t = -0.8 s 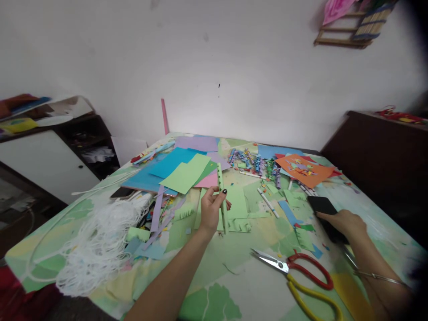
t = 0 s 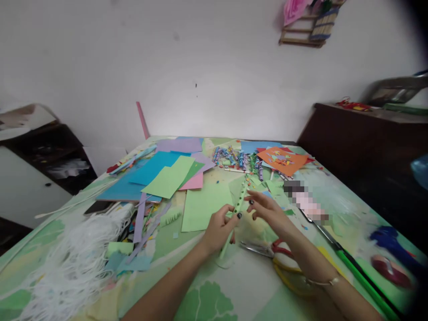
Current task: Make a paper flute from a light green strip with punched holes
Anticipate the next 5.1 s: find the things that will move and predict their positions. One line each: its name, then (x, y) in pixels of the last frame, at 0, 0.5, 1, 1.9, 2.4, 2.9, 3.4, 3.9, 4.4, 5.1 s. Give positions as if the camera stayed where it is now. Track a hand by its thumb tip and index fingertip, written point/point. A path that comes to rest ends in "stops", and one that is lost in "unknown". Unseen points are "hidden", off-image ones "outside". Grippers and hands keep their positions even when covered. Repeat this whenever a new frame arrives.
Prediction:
light green paper flute with holes: (235, 218) (242, 223) (241, 224) (226, 211) (229, 211) (225, 191) (229, 205) (227, 204) (229, 202) (220, 195)
thin light green paper strip: hidden hidden hidden (232, 225) (232, 225) (229, 230) (237, 239) (238, 231) (245, 221) (253, 213)
left hand: (241, 214)/(237, 215) (241, 232)/(238, 245) (235, 240)/(230, 254) (224, 232)/(220, 241) (228, 234)/(225, 242) (225, 210)/(223, 213) (237, 236)/(231, 232) (236, 235)/(226, 228) (234, 234)/(220, 228) (227, 225)/(213, 222)
right hand: (253, 199)/(251, 192) (250, 203)/(248, 201) (250, 208)/(249, 205) (269, 215)/(256, 199) (247, 221)/(242, 216) (240, 225)/(237, 224) (240, 229)/(236, 224) (242, 226)/(241, 220) (258, 210)/(257, 205) (279, 198)/(284, 192)

